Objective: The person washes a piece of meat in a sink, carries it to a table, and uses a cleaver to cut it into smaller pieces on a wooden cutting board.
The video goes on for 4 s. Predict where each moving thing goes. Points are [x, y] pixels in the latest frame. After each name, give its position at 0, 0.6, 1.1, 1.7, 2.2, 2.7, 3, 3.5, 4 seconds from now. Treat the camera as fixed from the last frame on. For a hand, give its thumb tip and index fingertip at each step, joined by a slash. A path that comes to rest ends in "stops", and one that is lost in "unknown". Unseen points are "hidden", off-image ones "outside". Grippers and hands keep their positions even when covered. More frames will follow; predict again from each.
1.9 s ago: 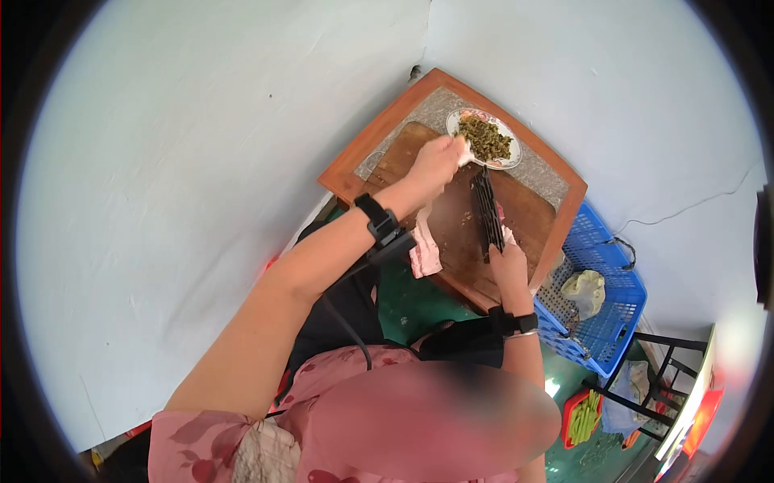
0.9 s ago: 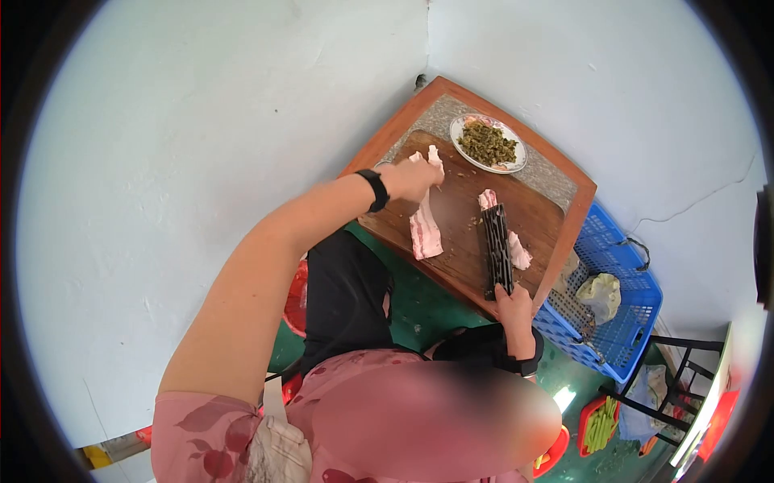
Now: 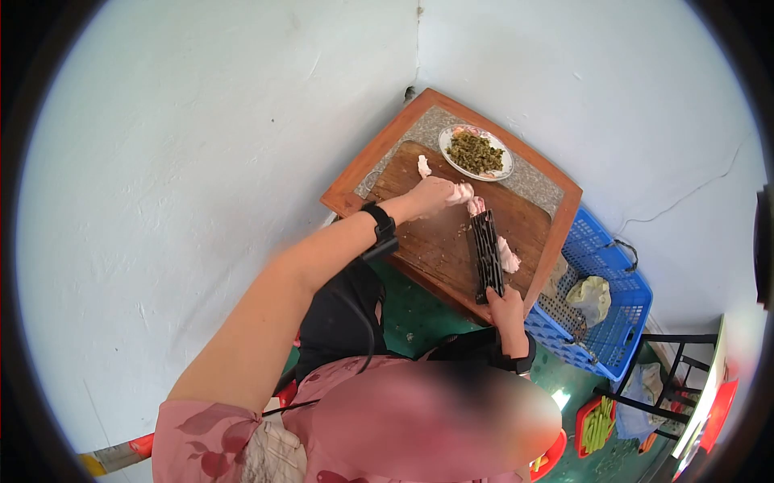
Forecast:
black patterned cleaver: [486, 256] [472, 251] [463, 254] [450, 255] [441, 248] [443, 237] [448, 227] [453, 231] [453, 256]
long strip of pork skin: [424, 170] [421, 211] [420, 216] [419, 221] [419, 219] [421, 228] [424, 223] stops
short slab of pork belly: [457, 193] [447, 219] [451, 242] [464, 236] [459, 236] [460, 234] stops
left hand: [451, 195]/[448, 204] [434, 252]/[435, 250] [441, 258]/[438, 264] [440, 265]/[434, 270] [436, 250]/[433, 258] [441, 264]/[434, 269] [431, 247]/[427, 252] [445, 256]/[437, 251] [448, 246]/[443, 251]
right hand: [491, 288]/[493, 300] [484, 290]/[488, 285] [470, 290]/[473, 290] [450, 290]/[456, 298] [453, 281]/[458, 284] [449, 275]/[456, 282] [453, 263]/[460, 272] [459, 266]/[465, 276] [458, 292]/[462, 302]

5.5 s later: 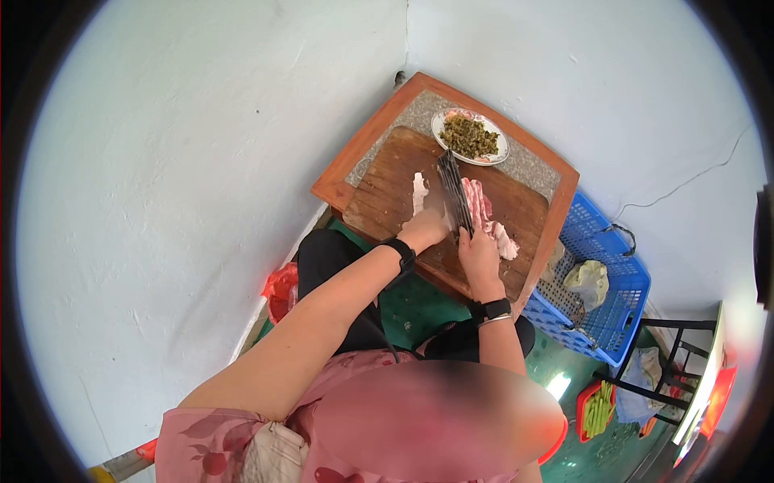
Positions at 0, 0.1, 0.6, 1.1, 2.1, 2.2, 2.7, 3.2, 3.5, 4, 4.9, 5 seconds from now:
black patterned cleaver: [456, 197] [455, 198] [452, 220] [438, 204] [439, 194] [446, 200] [444, 188] [447, 202] [435, 171] [450, 212] [455, 206] [455, 208]
long strip of pork skin: [418, 203] [418, 203] [419, 204] [419, 206] [419, 204] [420, 205] [418, 204] [417, 206] [414, 197] [412, 191] [358, 178] [347, 172]
short slab of pork belly: [467, 200] [467, 200] [460, 204] [456, 207] [459, 206] [463, 208] [462, 205] [459, 202] [450, 173] [432, 175] stops
left hand: [445, 230]/[436, 223] [448, 227]/[438, 222] [445, 219]/[444, 233] [444, 223]/[441, 235] [442, 221]/[440, 237] [440, 223]/[439, 237] [441, 224]/[437, 236] [438, 228]/[432, 241] [433, 222]/[429, 234] [418, 201]/[419, 214] [408, 104]/[409, 131] [387, 92]/[393, 126]
right hand: [464, 230]/[473, 234] [464, 231]/[473, 233] [465, 256]/[471, 266] [450, 235]/[457, 247] [454, 231]/[462, 239] [458, 235]/[466, 245] [453, 222]/[462, 233] [455, 237]/[463, 247] [446, 204]/[454, 211] [462, 245]/[472, 255] stops

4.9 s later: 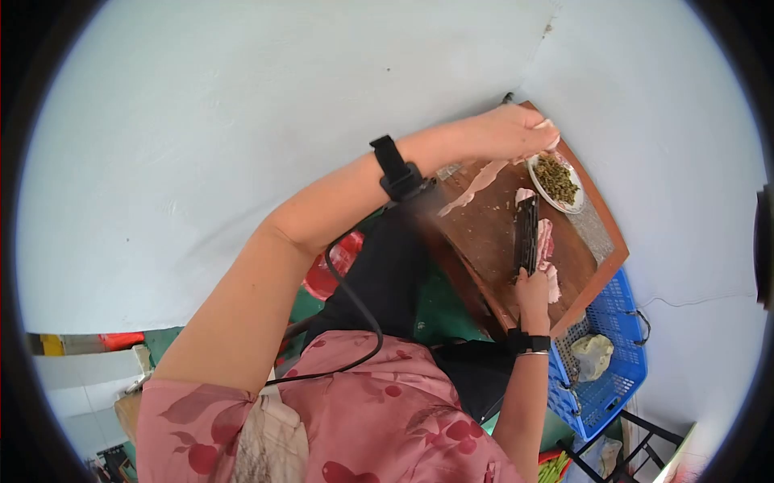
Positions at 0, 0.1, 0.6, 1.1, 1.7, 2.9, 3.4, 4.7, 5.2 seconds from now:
black patterned cleaver: [526, 235] [526, 237] [531, 238] [532, 238] [537, 252] [544, 263] [532, 267] [542, 241] [532, 242]
long strip of pork skin: [490, 174] [485, 164] [365, 190] [333, 264] hidden hidden hidden hidden hidden
short slab of pork belly: [524, 198] [524, 198] [524, 198] [524, 198] [524, 198] [554, 260] [549, 260] [549, 247] [548, 234]
left hand: [561, 136]/[547, 157] [554, 119]/[539, 147] [410, 145]/[393, 174] [338, 251]/[328, 248] [444, 215]/[449, 203] [512, 265]/[521, 245] stops
right hand: [523, 268]/[527, 280] [523, 268]/[527, 281] [526, 268]/[539, 271] [527, 266]/[534, 279] [533, 282]/[529, 289] [536, 293]/[538, 298] [519, 298]/[524, 303] [532, 269]/[535, 276] [523, 279]/[527, 285]

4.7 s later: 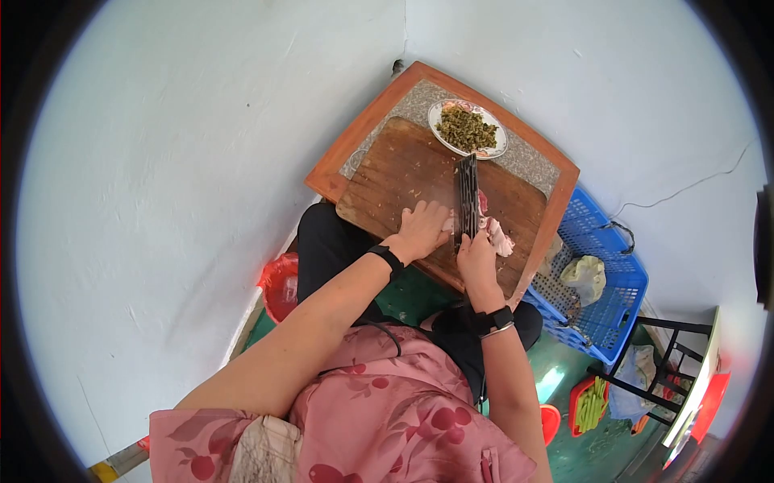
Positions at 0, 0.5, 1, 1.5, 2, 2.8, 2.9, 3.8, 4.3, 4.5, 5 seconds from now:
black patterned cleaver: [467, 202] [457, 207] [463, 204] [463, 199] [456, 198] [464, 199] [465, 196] [444, 174] [450, 186] stops
short slab of pork belly: [447, 222] [446, 217] [445, 219] [444, 220] [443, 212] [437, 220] [437, 221] [436, 204] [428, 213] stops
right hand: [466, 235]/[473, 239] [461, 248]/[468, 251] [467, 239]/[473, 240] [466, 231]/[473, 235] [461, 232]/[470, 235] [467, 228]/[477, 233] [466, 229]/[475, 234] [450, 207]/[460, 215] [459, 218]/[470, 222] [461, 212]/[472, 214] [454, 218]/[465, 221]

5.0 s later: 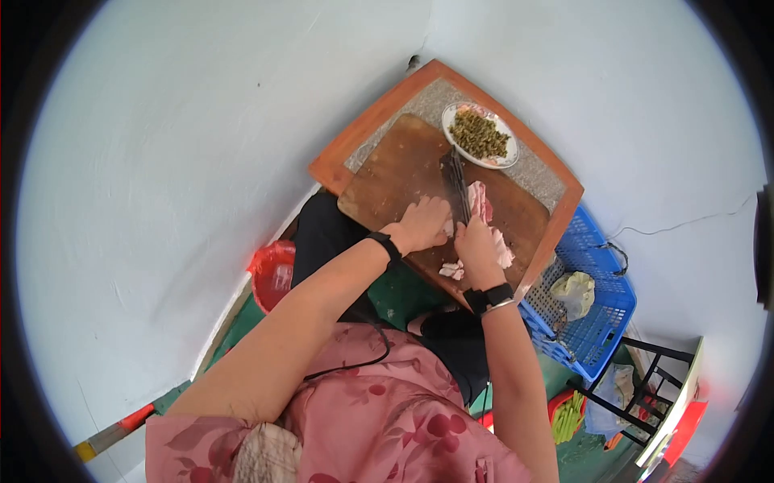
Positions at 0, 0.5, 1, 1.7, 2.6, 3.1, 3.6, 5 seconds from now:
black patterned cleaver: [456, 187] [488, 183] [500, 194] [507, 198] [496, 207] [526, 226] [525, 232] [454, 225]
bunch of small pork slices: [450, 269] [450, 269] [457, 272] [462, 197] [459, 209] [454, 191] stops
left hand: [439, 237]/[442, 214] [442, 238]/[446, 213] [449, 283]/[462, 278] [467, 205]/[461, 198] [455, 173]/[474, 199] [473, 232]/[475, 221] [459, 249]/[460, 248] [435, 228]/[434, 206]
right hand: [459, 225]/[470, 229] [490, 214]/[496, 223] [499, 221]/[501, 233] [505, 227]/[504, 236] [495, 233]/[491, 242] [519, 245]/[514, 254] [515, 253]/[514, 262] [454, 271]/[460, 274]

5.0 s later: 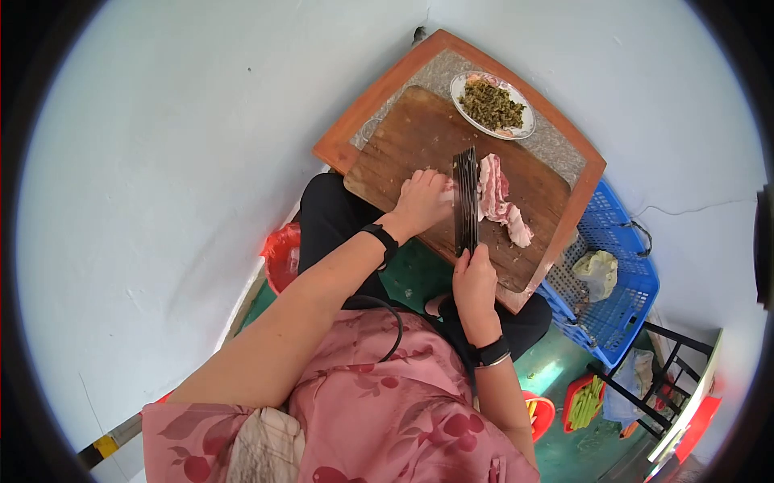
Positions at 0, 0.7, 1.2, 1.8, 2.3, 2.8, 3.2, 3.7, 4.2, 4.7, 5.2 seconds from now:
black patterned cleaver: [466, 202] [454, 164] [468, 178] [461, 195] [443, 148] [463, 175] [457, 172] [457, 180] [442, 156] [453, 183] [452, 155]
short slab of pork belly: [444, 192] [428, 191] [403, 191] [414, 179] [423, 176] [415, 185] [414, 178] [417, 173] [425, 166] [425, 181] [417, 175]
right hand: [466, 251]/[473, 254] [460, 208]/[467, 210] [471, 222]/[479, 228] [467, 240]/[474, 246] [452, 194]/[461, 195] [471, 218]/[477, 224] [466, 216]/[472, 224] [465, 227]/[472, 233] [452, 200]/[462, 202] [465, 226]/[474, 231] [462, 197]/[471, 203]

